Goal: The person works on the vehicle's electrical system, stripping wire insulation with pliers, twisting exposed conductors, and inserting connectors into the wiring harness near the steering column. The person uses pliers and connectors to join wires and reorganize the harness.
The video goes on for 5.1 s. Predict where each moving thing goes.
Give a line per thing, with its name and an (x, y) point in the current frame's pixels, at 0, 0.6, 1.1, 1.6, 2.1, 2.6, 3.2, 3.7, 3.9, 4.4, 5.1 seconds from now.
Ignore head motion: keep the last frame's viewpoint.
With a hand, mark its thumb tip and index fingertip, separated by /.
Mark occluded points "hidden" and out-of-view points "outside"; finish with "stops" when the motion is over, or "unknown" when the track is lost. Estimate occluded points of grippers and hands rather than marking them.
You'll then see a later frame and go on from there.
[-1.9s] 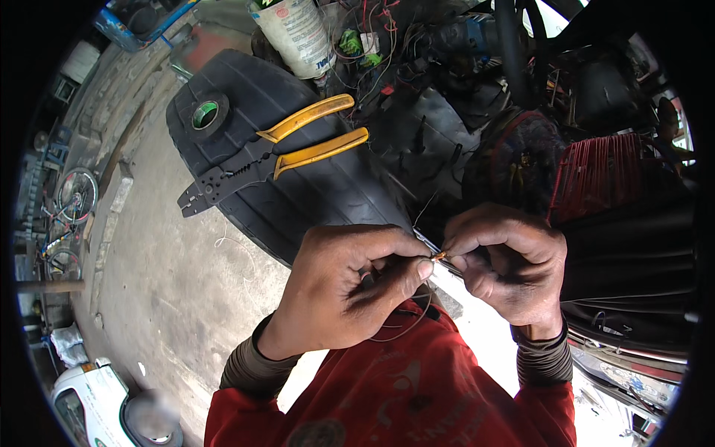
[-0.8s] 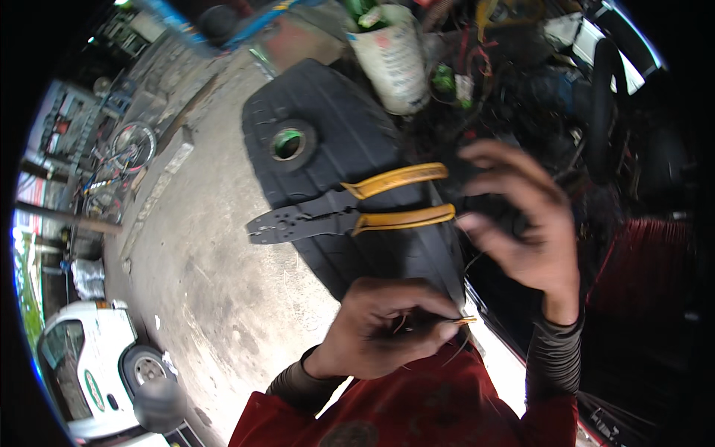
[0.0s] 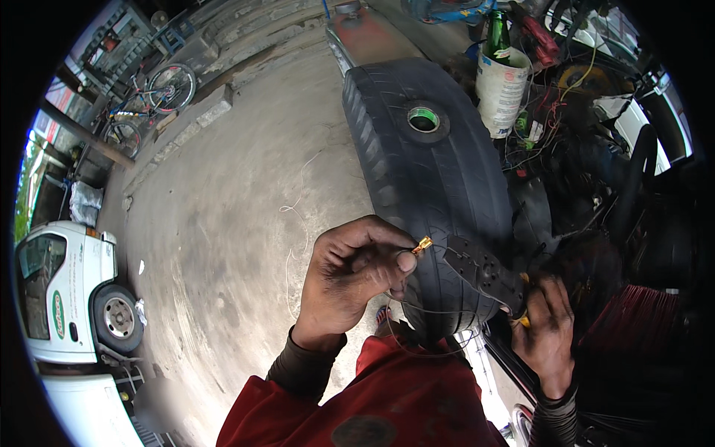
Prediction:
yellow-handled crimping pliers: (512, 291) (522, 297) (522, 297) (519, 303) (498, 316) (516, 284) (507, 296) (506, 285) (510, 288) (533, 271) (522, 301)
thin wire bundle: (402, 302) (410, 327) (421, 311) (426, 307) (415, 284) (427, 296) (438, 294) (438, 285) (444, 286) (444, 287) (448, 306)
brass spade connector: (423, 245) (449, 279) (457, 263) (461, 259) (462, 243) (470, 262) (475, 253) (476, 243) (482, 241) (474, 239) (489, 269)
left hand: (409, 264)/(409, 249) (426, 292)/(432, 281) (440, 280)/(438, 263) (444, 276)/(442, 257) (447, 269)/(441, 245) (445, 285)/(447, 253) (452, 273)/(454, 255) (452, 255)/(447, 244) (459, 256)/(456, 246) (459, 255)/(459, 243) (466, 281)/(469, 267)
right hand: (517, 313)/(526, 283) (528, 323)/(535, 290) (523, 322)/(533, 292) (517, 329)/(528, 294) (486, 344)/(508, 309) (525, 315)/(531, 288) (496, 318)/(516, 288) (496, 308)/(514, 278) (497, 313)/(513, 283) (515, 316)/(528, 274) (515, 321)/(529, 300)

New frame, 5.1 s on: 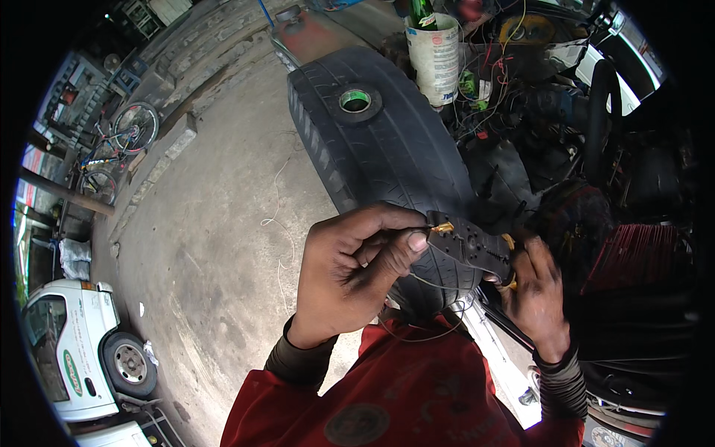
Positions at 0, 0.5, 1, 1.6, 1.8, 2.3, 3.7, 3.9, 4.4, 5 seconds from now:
yellow-handled crimping pliers: (499, 258) (502, 259) (500, 262) (489, 279) (487, 278) (493, 251) (346, 95) (353, 85) stops
thin wire bundle: (409, 274) (423, 270) (421, 264) (417, 263) (415, 263) (431, 259) (342, 296) (358, 263) (411, 248) (455, 274)
brass spade connector: (444, 228) (448, 226) (446, 222) (444, 216) (441, 216) (456, 229) (331, 235) (337, 204) (432, 174) (425, 170)
blue and yellow wire piece: hidden hidden hidden hidden hidden hidden hidden hidden (444, 238) (552, 234)
left hand: (421, 244)/(423, 231) (430, 239)/(426, 229) (426, 238)/(421, 225) (420, 231)/(414, 212) (420, 234)/(415, 216) (430, 249)/(427, 225) (326, 240)/(334, 236) (327, 219)/(344, 213) (430, 188)/(432, 179) (453, 251)/(456, 220)
right hand: (500, 281)/(510, 256) (505, 288)/(512, 256) (503, 292)/(511, 268) (484, 311)/(501, 274) (491, 307)/(501, 271) (501, 288)/(511, 252) (367, 118)/(388, 94) (384, 108)/(398, 82) (444, 261)/(452, 242) (471, 261)/(469, 239)

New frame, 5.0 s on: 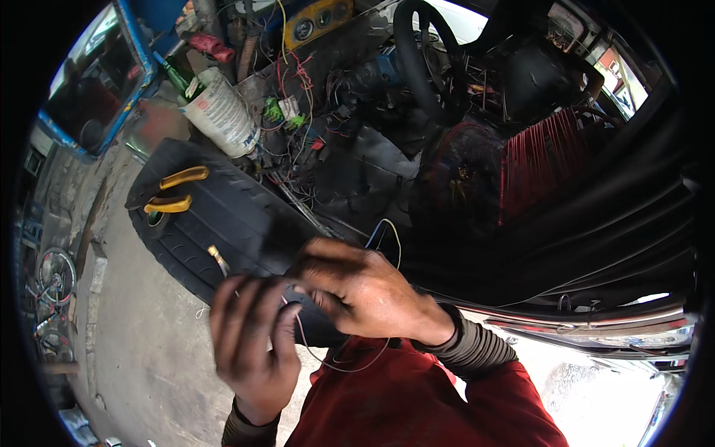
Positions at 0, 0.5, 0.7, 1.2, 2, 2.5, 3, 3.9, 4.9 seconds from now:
yellow-handled crimping pliers: (158, 194) (158, 194) (158, 194) (158, 194) (158, 194) (158, 194) (158, 194) (158, 194) (146, 185)
thin wire bundle: (297, 317) (294, 298) (294, 297) (297, 313) (297, 315) (306, 299) (305, 310) (303, 293) (269, 298)
brass spade connector: (213, 251) (237, 239) (234, 237) (235, 232) (244, 239) (239, 250) (240, 253) (231, 258) (197, 285)
small yellow and black cutter: hidden (460, 177) (459, 189) (386, 252) (342, 284) (394, 237) (468, 175) stops
blue and yellow wire piece: (384, 221) (337, 247) (340, 200) (295, 179) (287, 191) (282, 168) (277, 160) hidden hidden
left hand: (281, 300)/(261, 277) (286, 279)/(293, 262) (284, 273)/(289, 258) (288, 251)/(280, 243) (289, 263)/(286, 259) (290, 262)/(287, 258) (295, 267)/(289, 257) (288, 289)/(286, 269) (248, 279)/(238, 273)
right hand: (317, 292)/(296, 278) (447, 189)/(459, 181) (450, 200)/(463, 194) (376, 271)/(375, 261) (325, 307)/(334, 285) (400, 248)/(401, 237) (457, 191)/(474, 179) (475, 170)/(475, 164) (185, 196)/(190, 166)

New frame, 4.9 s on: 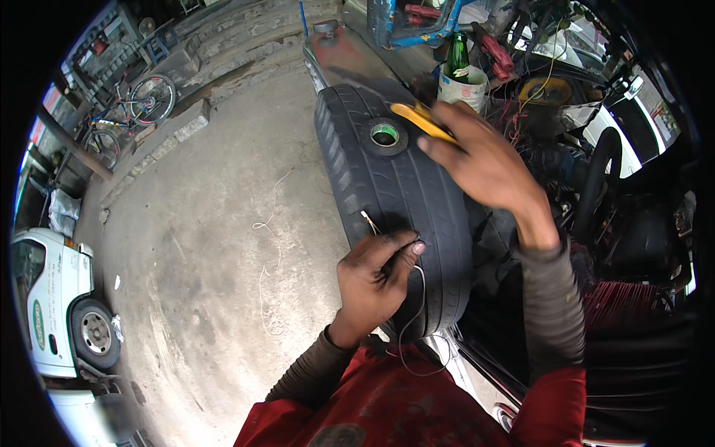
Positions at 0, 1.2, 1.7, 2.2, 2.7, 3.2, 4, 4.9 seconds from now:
yellow-handled crimping pliers: (402, 107) (431, 246) (436, 261) (473, 233) (397, 109) (401, 114) stops
thin wire bundle: (421, 273) (423, 278) (426, 280) (428, 283) (428, 280) (413, 282) (404, 282) (418, 274)
brass spade connector: (364, 215) hidden (390, 207) (407, 209) (397, 207) (371, 211) (362, 211) (368, 207)
left hand: (416, 246)/(411, 236) (401, 250)/(403, 246) (417, 256)/(411, 249) (426, 257)/(422, 248) (416, 254)/(413, 242) (380, 245)/(373, 232) (372, 248)/(363, 232) (393, 246)/(390, 238)
right hand: (429, 147)/(439, 128) (458, 273)/(456, 251) (437, 289)/(452, 278) (462, 254)/(478, 236) (414, 138)/(411, 114) (531, 272)/(531, 268) (554, 292)/(557, 289) (549, 253)/(549, 244)

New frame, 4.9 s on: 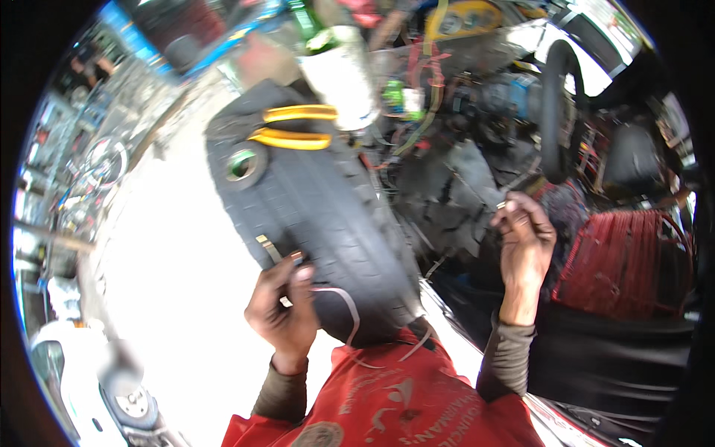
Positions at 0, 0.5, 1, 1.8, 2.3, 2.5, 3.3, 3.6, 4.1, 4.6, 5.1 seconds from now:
yellow-handled crimping pliers: (259, 125) (259, 125) (259, 125) (259, 125) (266, 123) (282, 109) (406, 264) (410, 265) (406, 275) (396, 302) (383, 265)
thin wire bundle: (338, 292) (341, 291) (336, 295) (336, 295) (335, 295) (332, 297) (324, 296) (327, 298) (326, 296) (332, 293) (332, 294)
brass spade connector: (263, 239) (273, 234) (270, 234) (272, 233) (275, 232) (274, 232) stops
brass spade connector: (502, 206) (342, 244) (333, 245) (324, 249) (327, 247) (321, 246) (308, 250) (312, 256) (313, 252) (319, 246) (324, 254)
left hand: (301, 271)/(297, 262) (320, 263)/(311, 253) (319, 262)/(316, 255) (319, 263)/(314, 253) (319, 262)/(315, 250) (315, 261)/(311, 251) (297, 266)/(304, 255) (300, 268)/(306, 259) (302, 267)/(305, 255) (313, 263)/(303, 252) (312, 270)/(307, 260)
right hand: (511, 215)/(510, 204) (344, 238)/(333, 228) (343, 243)/(334, 235) (335, 248)/(322, 241) (308, 146)/(305, 116) (315, 131)/(314, 99) (425, 289)/(429, 260) (428, 286)/(429, 258) (422, 300)/(426, 271) (408, 332)/(413, 293) (420, 300)/(408, 262)

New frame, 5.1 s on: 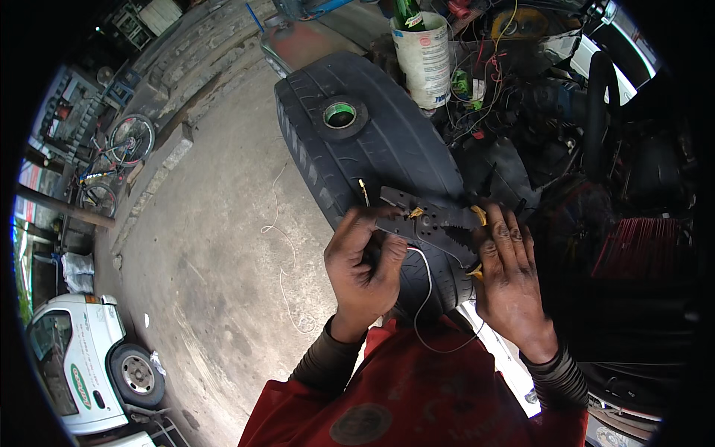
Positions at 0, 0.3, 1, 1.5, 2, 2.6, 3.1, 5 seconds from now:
yellow-handled crimping pliers: (461, 232) (462, 243) (460, 251) (471, 230) (479, 245) (476, 250) (475, 253) (452, 253)
thin wire bundle: (421, 254) (422, 254) (421, 252) (421, 252) (420, 251) (419, 252) (419, 251) (394, 271)
brass spade connector: (361, 183) (360, 184) (358, 183) (360, 182) (365, 180) (362, 182) (359, 183) (321, 205)
brass spade connector: (417, 212) (418, 210) (421, 215) (419, 210) (413, 210) (414, 213) (411, 213) (392, 228)
left hand: (402, 229)/(398, 218) (399, 228)/(394, 223) (401, 225)/(395, 219) (402, 228)/(396, 222) (395, 223)/(396, 218) (396, 223)/(397, 217) (396, 226)/(394, 216) (369, 248)/(367, 244)
right hand: (488, 271)/(483, 232) (474, 279)/(480, 238) (459, 279)/(475, 243) (487, 267)/(492, 229) (492, 278)/(495, 243) (486, 278)/(490, 248) (486, 282)/(490, 252) (476, 270)/(471, 230)

